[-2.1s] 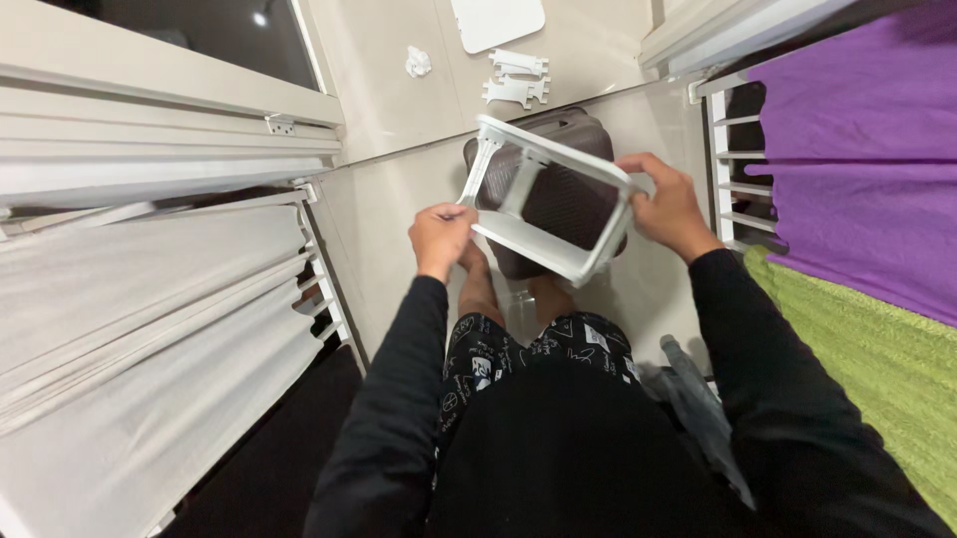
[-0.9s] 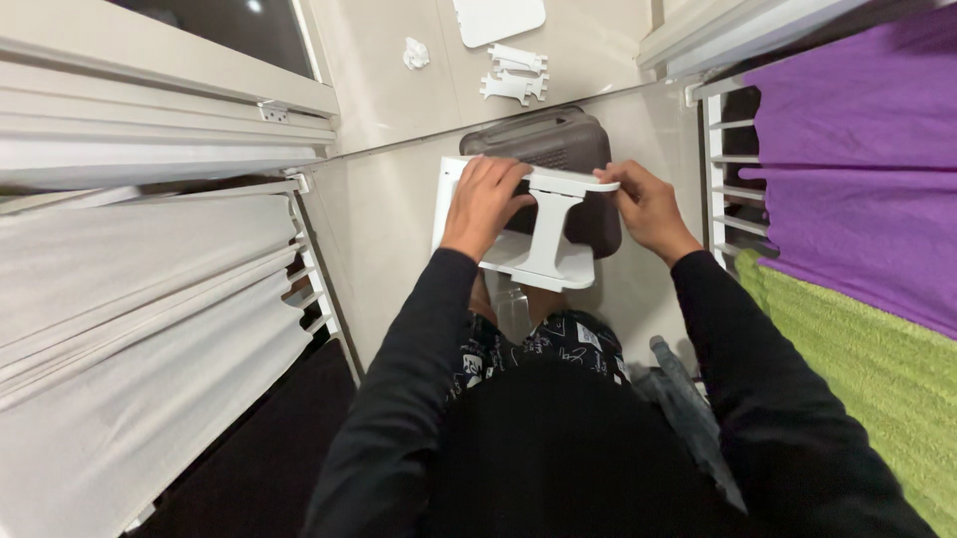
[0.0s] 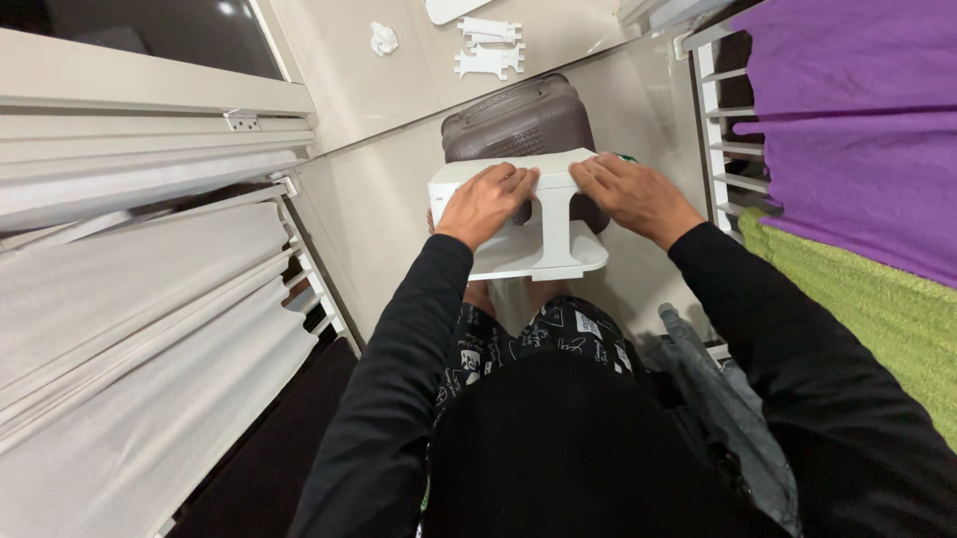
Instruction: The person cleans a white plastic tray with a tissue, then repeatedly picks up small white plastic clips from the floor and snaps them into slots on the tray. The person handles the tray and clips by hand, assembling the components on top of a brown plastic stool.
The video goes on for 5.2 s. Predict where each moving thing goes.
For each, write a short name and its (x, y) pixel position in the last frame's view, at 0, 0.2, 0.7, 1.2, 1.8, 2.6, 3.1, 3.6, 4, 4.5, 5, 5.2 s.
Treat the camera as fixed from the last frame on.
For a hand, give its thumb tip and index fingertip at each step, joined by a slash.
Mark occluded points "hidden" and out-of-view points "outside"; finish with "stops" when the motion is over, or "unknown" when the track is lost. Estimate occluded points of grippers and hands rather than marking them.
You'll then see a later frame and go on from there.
white plastic two-tier tray rack: (519, 217) (519, 218) (508, 228) (527, 226) (519, 268) (530, 197) (463, 183) (453, 176) (466, 176) (508, 206) (533, 204) (527, 188)
left hand: (516, 195)/(530, 167) (525, 198)/(530, 169) (429, 234)/(416, 198) (464, 219)/(463, 193) (497, 238)/(493, 209) (447, 216)/(452, 200) (449, 246)/(408, 218) (449, 258)/(397, 227) (449, 255)/(404, 223) (422, 238)/(407, 194) (400, 198)/(397, 169) (396, 206)/(393, 195)
right hand: (597, 186)/(579, 162) (595, 187)/(577, 165) (482, 225)/(469, 192) (507, 212)/(484, 190) (553, 225)/(534, 206) (574, 237)/(578, 211) (522, 230)/(549, 171) (497, 206)/(527, 151) (525, 206)/(571, 197) (610, 156)/(635, 133) (626, 214)/(613, 213) (580, 247)/(575, 233)

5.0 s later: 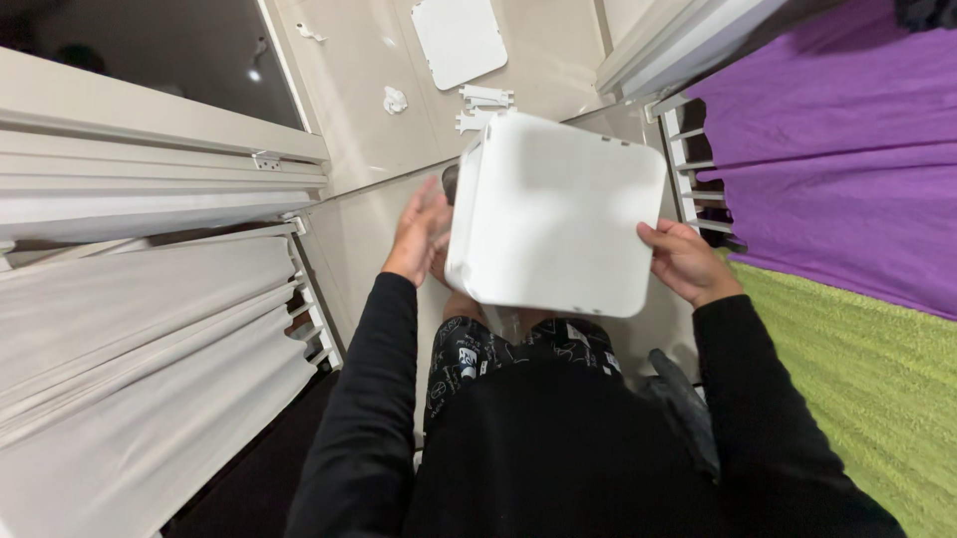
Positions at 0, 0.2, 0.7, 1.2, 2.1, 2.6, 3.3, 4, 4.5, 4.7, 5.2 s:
white plastic two-tier tray rack: (556, 215) (551, 202) (537, 202) (555, 198) stops
green spray bottle: (625, 207) (625, 207) (625, 207) (625, 207) (625, 207) (667, 180) (735, 272) (668, 353) (645, 316) (644, 309) (623, 289)
left hand: (438, 207)/(436, 184) (433, 215)/(428, 208) (485, 268)/(474, 253) (502, 278)/(492, 287) (677, 261)/(670, 259) (659, 260)/(651, 259) (735, 298)/(720, 234) (693, 409)/(657, 332) (530, 284)/(519, 276) (530, 281)/(519, 274) (537, 275)/(519, 260)
right hand: (639, 227)/(627, 227) (597, 256)/(592, 247) (547, 280)/(547, 271) (603, 283)/(604, 293) (699, 221)/(705, 214) (669, 196)/(670, 182) (750, 278)/(759, 269) (649, 334)/(656, 311) (614, 284)/(626, 284) (614, 275)/(627, 275) (601, 272)/(607, 265)

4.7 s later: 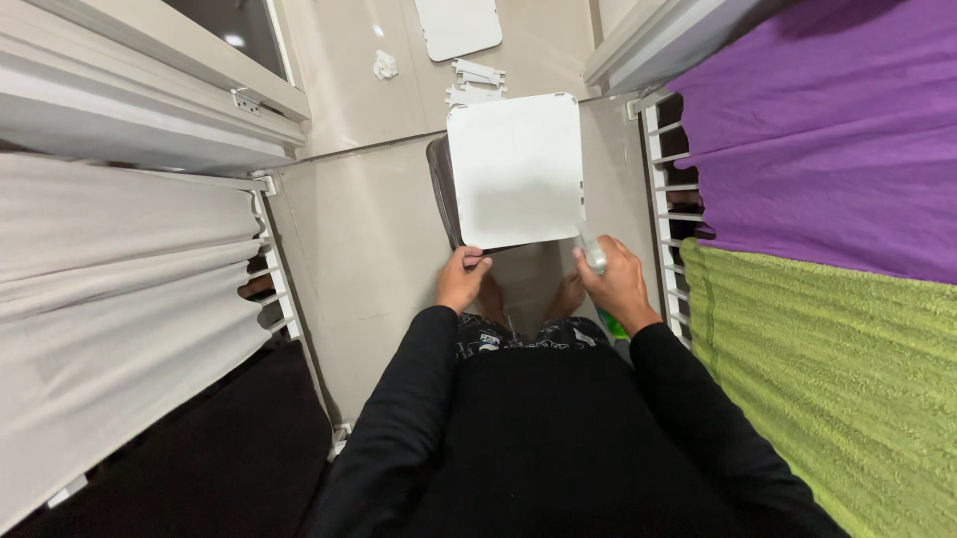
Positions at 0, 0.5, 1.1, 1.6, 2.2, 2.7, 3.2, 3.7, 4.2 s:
green spray bottle: (604, 291) (584, 267) (531, 293) (298, 313) (140, 227) (205, 43) (254, 26) (411, 5) (411, 5)
crumpled white tissue: (384, 64) (384, 64) (384, 64) (384, 64) (384, 64) (384, 64) (384, 64) (371, 105) (321, 110)
left hand: (488, 261)/(477, 253) (496, 255)/(479, 239) (490, 305)/(479, 281) (341, 304)/(357, 291) (246, 256)/(244, 256) (284, 142)/(279, 146) (289, 107)/(283, 110) (286, 115)/(264, 112) (277, 124)/(284, 120)
right hand: (575, 253)/(588, 254) (561, 249)/(568, 242) (513, 291)/(519, 274) (325, 307)/(334, 280) (242, 276)/(245, 244) (307, 156)/(314, 137) (359, 105)/(361, 93) (365, 97)/(366, 87) (310, 95)/(321, 85)

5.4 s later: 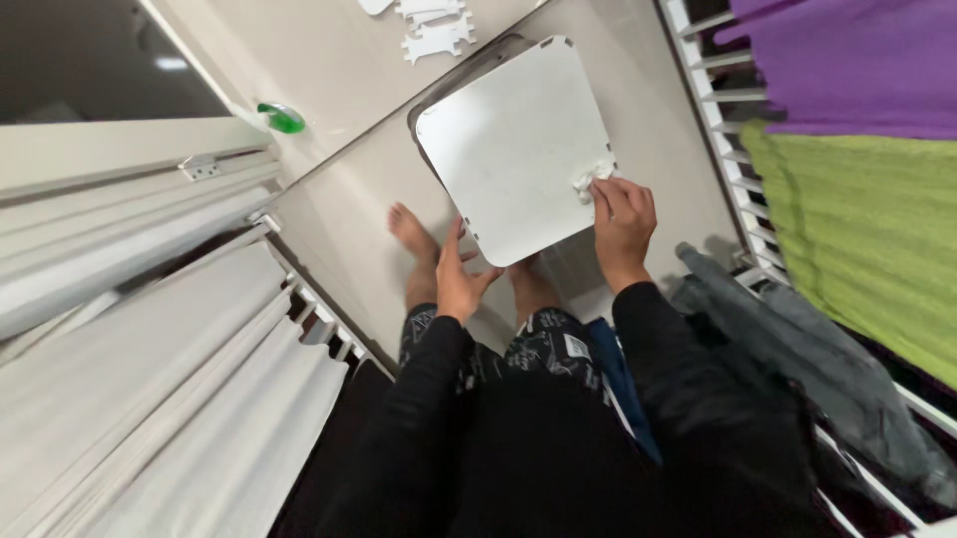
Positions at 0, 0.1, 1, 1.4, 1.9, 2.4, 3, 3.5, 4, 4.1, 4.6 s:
white plastic two-tier tray rack: (516, 151) (513, 152) (511, 151) (519, 134) (515, 139) (495, 143) (499, 143) (501, 145) (503, 138) (504, 141) (505, 146)
crumpled white tissue: (592, 179) (589, 176) (483, 241) (491, 233) (586, 160) (531, 179) (553, 141) (533, 147) (459, 218) (480, 189) (453, 200)
left hand: (503, 274)/(460, 218) (510, 270)/(458, 218) (491, 274)/(462, 236) (488, 256)/(494, 246) (488, 253)/(494, 241) (480, 262)/(485, 252) (497, 261)/(451, 222) (499, 265)/(456, 228) (497, 265)/(472, 231) (498, 265)/(460, 229) (502, 264)/(461, 226)
right hand: (595, 190)/(598, 182) (589, 185)/(593, 176) (492, 259)/(484, 244) (496, 241)/(495, 229) (586, 175)/(580, 167) (540, 181)/(534, 173) (554, 153)/(547, 140) (538, 155)/(531, 149) (469, 239)/(461, 224) (491, 196)/(483, 190) (463, 214)/(455, 205)

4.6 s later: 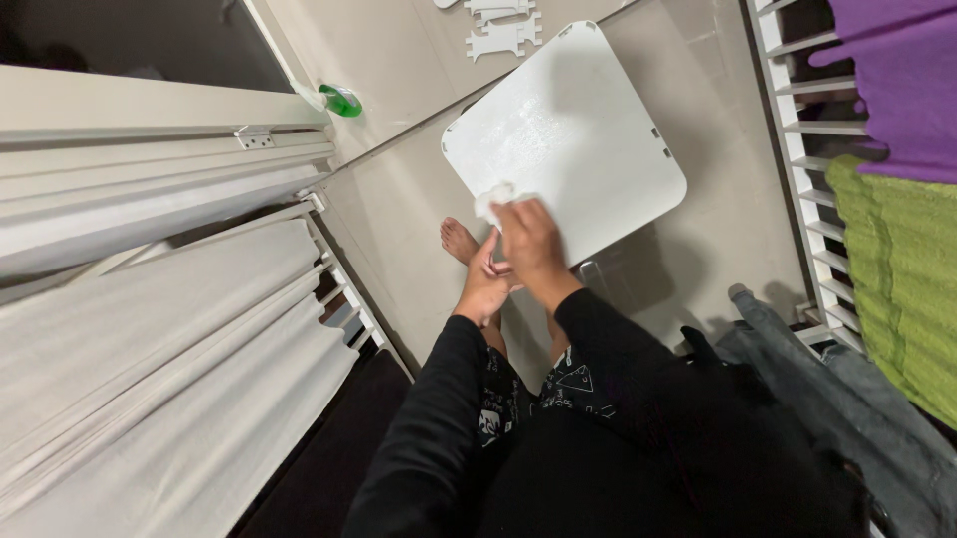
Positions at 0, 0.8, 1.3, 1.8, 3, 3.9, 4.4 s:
white plastic two-tier tray rack: (564, 154) (565, 155) (569, 161) (576, 165) (574, 156) (576, 143) (570, 135)
crumpled white tissue: (496, 199) (501, 169) (518, 139) (574, 58) (565, 60) (644, 109) (539, 222)
right hand: (503, 216)/(497, 205) (510, 185)/(502, 178) (514, 154)/(513, 153) (579, 79)/(573, 68) (572, 72)/(564, 63) (655, 126)/(644, 111) (543, 246)/(533, 228)

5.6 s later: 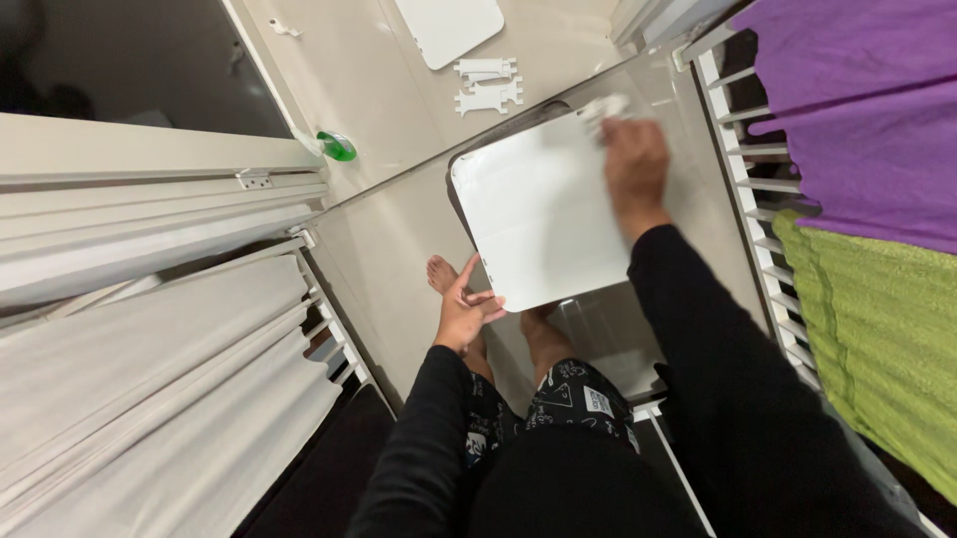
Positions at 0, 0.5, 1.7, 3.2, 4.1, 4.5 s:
white plastic two-tier tray rack: (556, 206) (556, 201) (566, 256) stops
crumpled white tissue: (604, 112) (563, 101) (278, 444) (394, 172) (343, 155) (343, 155)
white plastic clip post: (486, 67) (486, 67) (486, 67) (486, 67) (486, 67) (475, 98)
left hand: (503, 300)/(478, 255) (501, 294)/(476, 253) (238, 470)/(267, 413) (383, 209)/(385, 210) (377, 188)/(378, 190) (377, 189)/(378, 191)
right hand: (602, 133)/(604, 132) (572, 117)/(570, 117) (252, 476)/(248, 460) (406, 179)/(417, 173) (467, 119)/(504, 132) (470, 110)/(476, 83)

